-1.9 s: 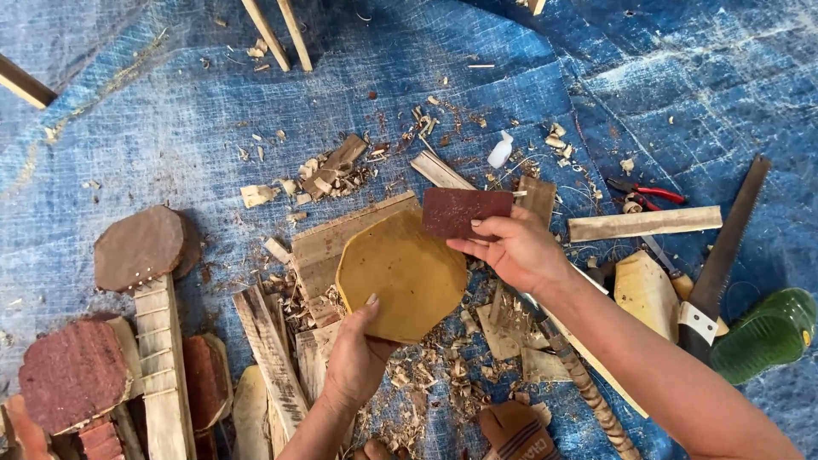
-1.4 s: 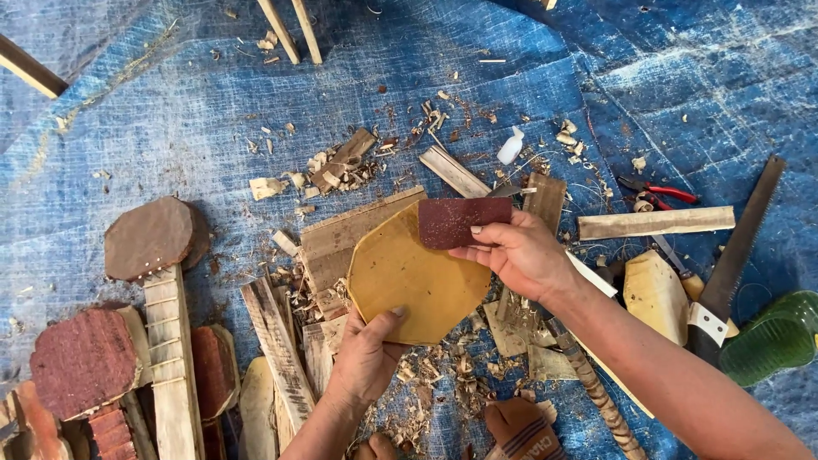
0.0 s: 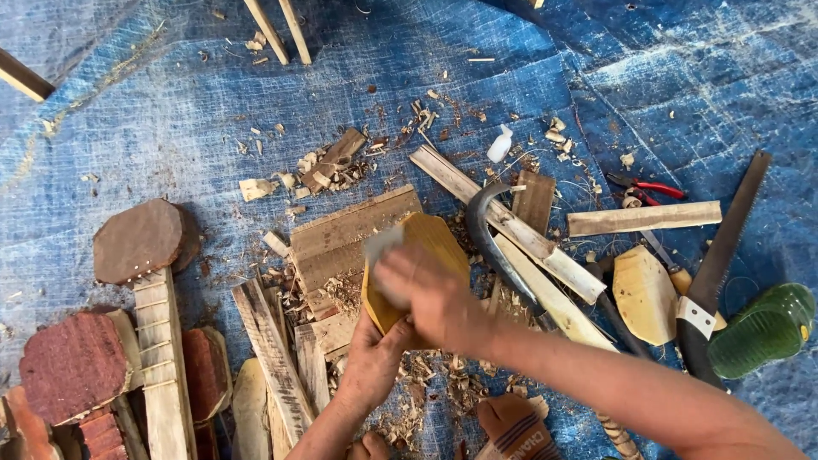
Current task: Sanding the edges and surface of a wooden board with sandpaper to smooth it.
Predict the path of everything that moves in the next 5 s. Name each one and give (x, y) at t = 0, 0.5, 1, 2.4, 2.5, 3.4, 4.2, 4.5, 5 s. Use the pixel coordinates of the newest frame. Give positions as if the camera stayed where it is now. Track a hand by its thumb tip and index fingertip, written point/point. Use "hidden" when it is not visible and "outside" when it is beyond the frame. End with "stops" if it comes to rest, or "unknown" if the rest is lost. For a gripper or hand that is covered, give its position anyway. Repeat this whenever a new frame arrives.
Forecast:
yellow octagonal wooden board: (415, 281) (406, 279) (403, 280) (387, 266) (385, 254) (371, 257) (366, 250) (365, 252) (375, 257)
sandpaper piece, dark red with grey back: (387, 258) (454, 198) (419, 228) (402, 257) (381, 287) (405, 262) (404, 255) (404, 264) (398, 257)
left hand: (407, 320)/(403, 285) (398, 319)/(381, 284) (407, 323)/(390, 281) (359, 297)/(359, 273) (355, 290)/(365, 284) (338, 287)/(335, 258) (327, 279)/(335, 259) (326, 282)/(332, 258) (332, 286)/(345, 267)
right hand: (374, 308)/(367, 274) (465, 220)/(447, 192) (438, 247)/(401, 236) (407, 279)/(380, 273) (389, 312)/(372, 299) (407, 296)/(393, 304) (414, 280)/(398, 279) (411, 287)/(388, 280) (399, 284)/(383, 282)

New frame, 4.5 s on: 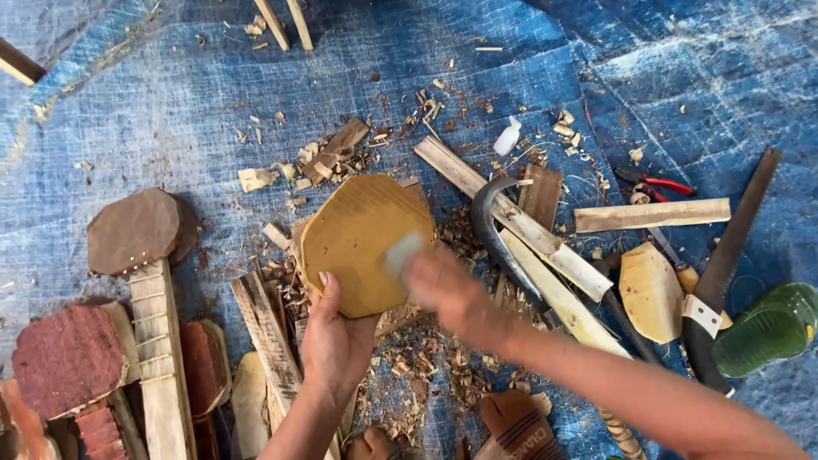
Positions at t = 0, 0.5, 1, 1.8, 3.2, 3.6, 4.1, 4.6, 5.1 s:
yellow octagonal wooden board: (367, 247) (377, 252) (402, 265) (412, 278) (371, 259) (359, 249) (353, 241) (378, 259) (393, 254)
sandpaper piece, dark red with grey back: (408, 259) (401, 252) (403, 239) (395, 232) (425, 217) (412, 247) (391, 251) (418, 206) (363, 267)
left hand: (327, 277)/(332, 252) (333, 282)/(346, 262) (353, 281)/(369, 269) (398, 311)/(392, 272) (327, 283)/(344, 262) (310, 277)/(325, 256) (310, 275)/(323, 252) (336, 287)/(349, 264) (345, 284)/(372, 262)
right hand: (415, 284)/(391, 276) (403, 281)/(385, 278) (405, 265)/(401, 288) (389, 254)/(375, 255) (437, 243)/(411, 234) (414, 279)/(396, 283) (400, 271)/(399, 297) (420, 241)/(401, 245) (381, 299)/(363, 286)

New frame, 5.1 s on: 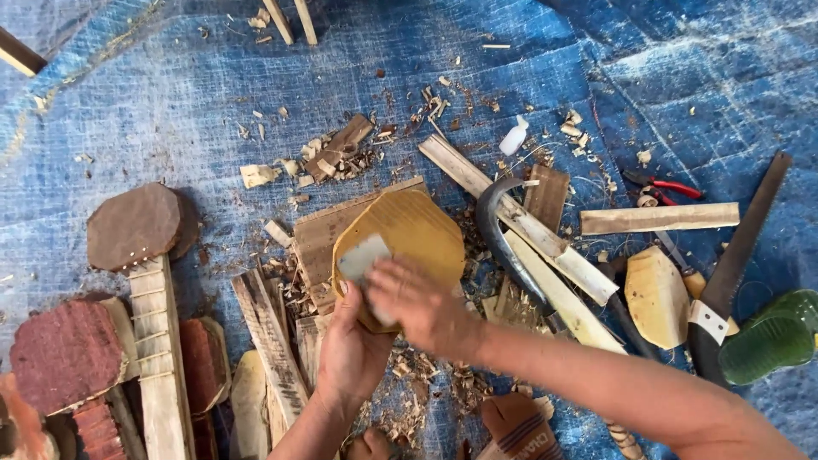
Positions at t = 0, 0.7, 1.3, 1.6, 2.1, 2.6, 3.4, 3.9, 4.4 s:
yellow octagonal wooden board: (399, 256) (397, 265) (388, 269) (395, 267) (374, 251) (381, 269) (400, 283) stops
sandpaper piece, dark red with grey back: (368, 268) (442, 188) (408, 180) (422, 190) (431, 190) (383, 272) (422, 223) (395, 262) (424, 207)
left hand: (349, 286)/(377, 263) (374, 300)/(371, 266) (364, 304)/(368, 310) (376, 306)/(375, 278) (282, 291)/(266, 240) (368, 299)/(373, 282) (404, 317)/(400, 294) (398, 320)/(400, 316) (399, 317)/(392, 293)
right hand: (386, 301)/(368, 288) (463, 219)/(437, 195) (435, 210)/(403, 191) (433, 206)/(447, 199) (453, 192)/(429, 180) (395, 309)/(381, 284) (423, 260)/(409, 234) (393, 309)/(381, 278) (430, 234)/(409, 219)

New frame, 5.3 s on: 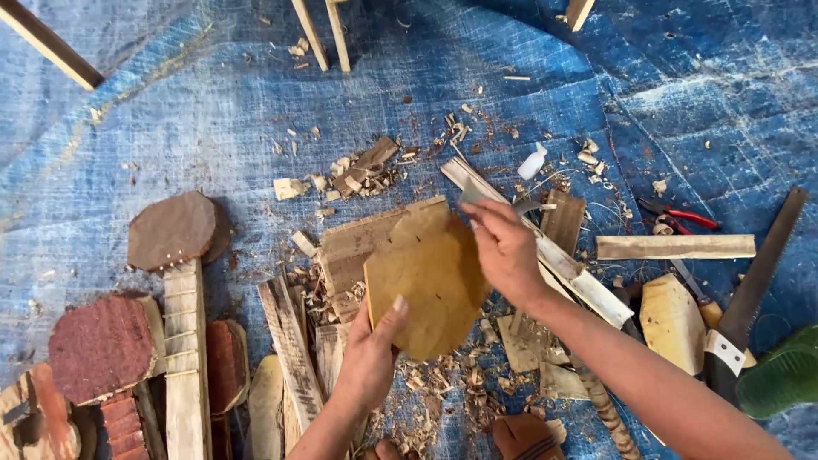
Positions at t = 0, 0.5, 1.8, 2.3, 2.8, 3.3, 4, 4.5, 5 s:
yellow octagonal wooden board: (424, 284) (408, 258) (405, 265) (378, 241) (384, 241) (382, 243) (366, 238) (362, 241) (353, 232)
sandpaper piece, dark red with grey back: (476, 197) (397, 262) (417, 204) (405, 248) (423, 222) (417, 248) (421, 241) (411, 253) (462, 223)
left hand: (398, 302)/(394, 277) (369, 280)/(378, 265) (369, 288)/(382, 267) (337, 263)/(358, 239) (339, 270)/(359, 241) (336, 274)/(355, 241) (320, 268)/(342, 242) (315, 275)/(336, 249) (315, 272)/(322, 245)
right hand: (477, 225)/(463, 206) (398, 296)/(381, 315) (414, 238)/(403, 256) (402, 277)/(375, 267) (421, 255)/(403, 249) (420, 281)/(401, 299) (429, 282)/(404, 274) (428, 293)/(393, 298) (479, 234)/(471, 218)

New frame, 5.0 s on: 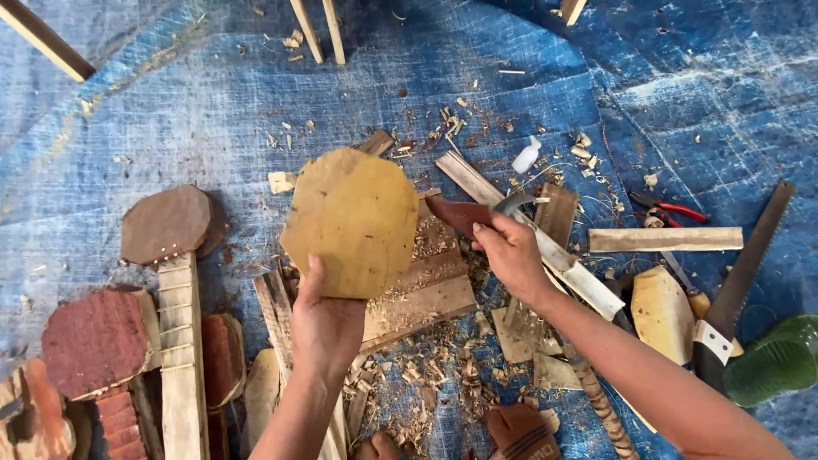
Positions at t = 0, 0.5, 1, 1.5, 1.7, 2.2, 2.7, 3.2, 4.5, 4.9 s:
yellow octagonal wooden board: (351, 224) (393, 262) (417, 280) (422, 286) (428, 282) (428, 287) (419, 277) (399, 272) (389, 262) (393, 262)
sandpaper piece, dark red with grey back: (460, 216) (414, 257) (444, 224) (441, 225) (423, 237) (451, 210) (422, 259) (422, 238) (437, 210) (446, 203)
left hand: (314, 262)/(321, 237) (368, 278)/(374, 257) (414, 314)/(401, 270) (422, 322)/(401, 266) (421, 322)/(403, 258) (423, 326)/(398, 269) (412, 319)/(399, 267) (372, 282)/(388, 281) (347, 279)/(376, 256) (343, 279)/(370, 257)
right hand: (476, 226)/(469, 211) (438, 284)/(427, 274) (462, 260)/(421, 245) (435, 260)/(423, 234) (402, 283)/(394, 254) (431, 232)/(422, 227) (406, 288)/(394, 276) (397, 285)/(396, 254) (435, 236)/(424, 216) (458, 224)/(445, 204)

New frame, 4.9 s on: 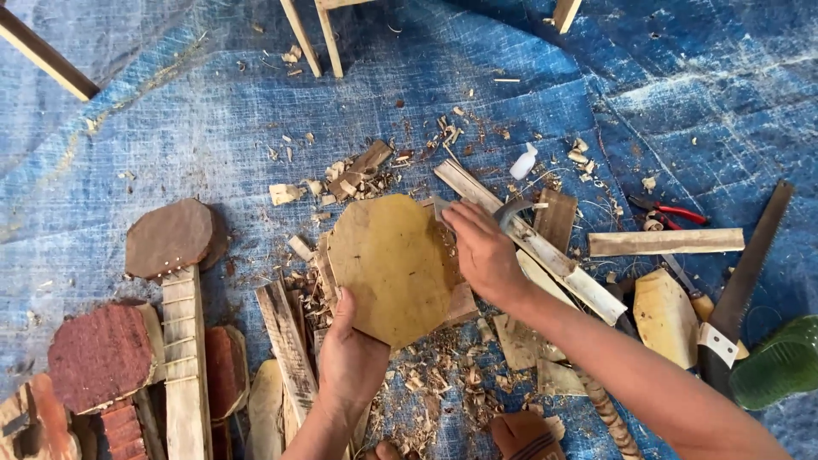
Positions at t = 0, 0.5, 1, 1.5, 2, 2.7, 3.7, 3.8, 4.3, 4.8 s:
yellow octagonal wooden board: (391, 270) (393, 267) (383, 255) (376, 258) (386, 276) (377, 260) (375, 264) (381, 271) (384, 265) (388, 273)
sandpaper piece, dark red with grey back: (444, 210) (426, 223) (379, 297) (414, 236) (410, 289) (387, 324) (405, 273) (429, 232) (388, 306) (414, 232)
left hand: (341, 288)/(368, 265) (346, 288)/(376, 263) (343, 283)/(371, 259) (334, 284)/(352, 259) (360, 281)/(380, 281) (348, 285)/(363, 274) (347, 289)/(366, 272) (349, 295)/(358, 275) (354, 291)/(374, 276) (350, 292)/(375, 281)
right hand: (455, 230)/(442, 211) (423, 255)/(400, 237) (399, 326)/(383, 311) (447, 239)/(425, 247) (411, 325)/(404, 324) (401, 339)/(386, 319) (418, 302)/(399, 319) (434, 258)/(425, 237) (396, 346)/(386, 328) (425, 251)/(408, 270)

